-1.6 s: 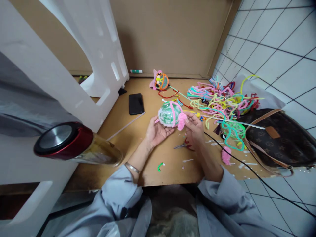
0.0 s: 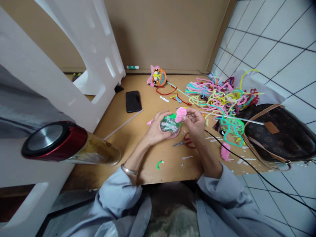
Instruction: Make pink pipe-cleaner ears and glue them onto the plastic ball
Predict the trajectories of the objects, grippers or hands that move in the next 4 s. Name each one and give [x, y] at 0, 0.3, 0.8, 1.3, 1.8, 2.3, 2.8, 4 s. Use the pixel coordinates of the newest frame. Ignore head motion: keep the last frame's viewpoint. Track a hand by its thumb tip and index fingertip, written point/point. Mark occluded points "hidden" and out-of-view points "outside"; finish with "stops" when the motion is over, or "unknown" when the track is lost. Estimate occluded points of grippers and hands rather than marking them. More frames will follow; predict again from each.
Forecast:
left hand: [172, 134]/[173, 115] [172, 134]/[173, 115] [173, 134]/[174, 115] [174, 133]/[174, 115] [175, 133]/[174, 115] [174, 133]/[174, 115] [175, 131]/[173, 115] [172, 122]/[172, 116]
right hand: [181, 115]/[184, 112] [180, 115]/[184, 112] [176, 120]/[178, 109] [180, 116]/[181, 111] [178, 116]/[180, 113] [178, 115]/[178, 114] [178, 116]/[178, 114] [175, 118]/[175, 118]

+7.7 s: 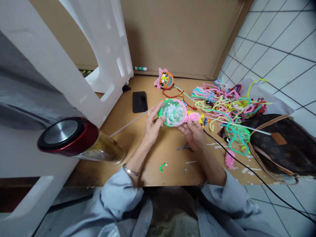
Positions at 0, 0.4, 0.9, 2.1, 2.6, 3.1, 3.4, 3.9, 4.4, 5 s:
clear plastic ball with green and pink trim: [173, 113] [168, 112] [171, 125] [173, 127] [173, 126] [174, 127] stops
pink pipe-cleaner ear: [192, 118] [184, 121] [194, 118] [187, 122] [188, 121] [191, 122] [191, 120] [192, 120] [189, 120] [188, 120]
left hand: [166, 116]/[161, 103] [163, 115]/[158, 103] [174, 129]/[170, 112] [176, 132]/[176, 117] [177, 132]/[173, 117] [176, 133]/[175, 122] [176, 132]/[176, 121] [175, 135]/[179, 123] stops
right hand: [188, 119]/[188, 119] [180, 124]/[179, 121] [189, 119]/[188, 118] [182, 128]/[182, 124] [183, 125]/[183, 122] [184, 123]/[185, 121] [184, 122]/[185, 120] [184, 122]/[185, 120] [182, 122]/[183, 121] [182, 122]/[183, 121]

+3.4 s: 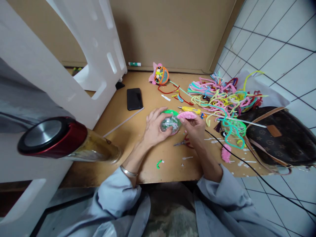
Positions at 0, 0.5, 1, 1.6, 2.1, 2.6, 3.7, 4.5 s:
pink pipe-cleaner ear: [187, 116] [187, 115] [185, 116] [184, 116] [182, 116] [177, 111] [169, 109] [165, 106]
left hand: [172, 128]/[172, 117] [171, 131]/[174, 120] [171, 131]/[174, 119] [171, 132]/[174, 120] [173, 126]/[171, 120] [168, 114]/[170, 112] [168, 113]/[166, 112] [164, 112]/[161, 111]
right hand: [180, 118]/[181, 116] [180, 118]/[180, 116] [178, 118]/[179, 117] [178, 118]/[178, 118] [176, 119]/[176, 119] [169, 114]/[171, 113] [176, 111]/[176, 109] [187, 115]/[198, 113]

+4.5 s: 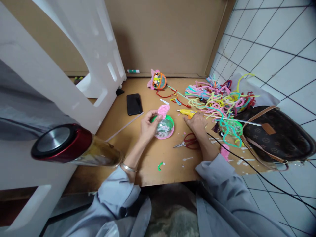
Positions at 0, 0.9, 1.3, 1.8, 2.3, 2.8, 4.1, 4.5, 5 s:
pink pipe-cleaner ear: [163, 110] [155, 108] stops
yellow hot glue gun: [188, 113] [192, 102] [183, 107] [181, 108] [181, 108] [181, 108] hidden [181, 108] [182, 108]
teal pipe cleaner: [228, 130] [236, 117] [240, 102] [214, 93] [202, 124] [202, 124] hidden [203, 125] [204, 125]
pale yellow pipe cleaner: hidden hidden [224, 100] [247, 112] [247, 99] [244, 97] hidden [244, 91] [245, 91]
left hand: [163, 116]/[160, 114] [157, 113]/[155, 113] stops
right hand: [185, 117]/[196, 115] [190, 110]/[196, 106] [185, 114]/[187, 111] [184, 115]/[185, 110] [184, 113]/[185, 106] [185, 114]/[186, 104] unknown

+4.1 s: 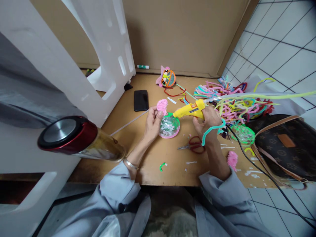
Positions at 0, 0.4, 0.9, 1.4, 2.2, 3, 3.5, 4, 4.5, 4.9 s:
pink pipe-cleaner ear: [162, 105] [163, 105] [163, 106] [162, 106] [165, 108] [180, 111] [184, 114] stops
teal pipe cleaner: hidden [212, 129] [212, 129] [213, 129] [214, 123] [220, 147] stops
pale yellow pipe cleaner: hidden [266, 97] [267, 96] [268, 96] [222, 114] [183, 123] [183, 123] [183, 123] hidden hidden
left hand: [163, 112]/[162, 110] [164, 112]/[162, 110] [163, 112]/[162, 110] [163, 112]/[162, 111] [165, 113]/[165, 111] [174, 121]/[170, 114] [177, 127]/[173, 117] stops

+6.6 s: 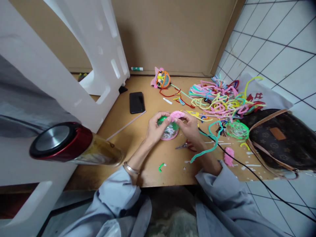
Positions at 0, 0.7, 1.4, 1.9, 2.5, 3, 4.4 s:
teal pipe cleaner: [215, 144] [215, 144] [215, 144] [215, 144] [228, 149] [224, 150] [222, 150]
pale yellow pipe cleaner: [180, 123] [180, 123] [180, 123] [180, 123] [180, 123] [188, 119] [230, 136]
right hand: [173, 118]/[172, 118] [173, 118]/[172, 117] [172, 118]/[171, 118] [173, 118]/[171, 118] [207, 109]/[206, 105] [199, 118]/[198, 121] [172, 120]/[174, 122]

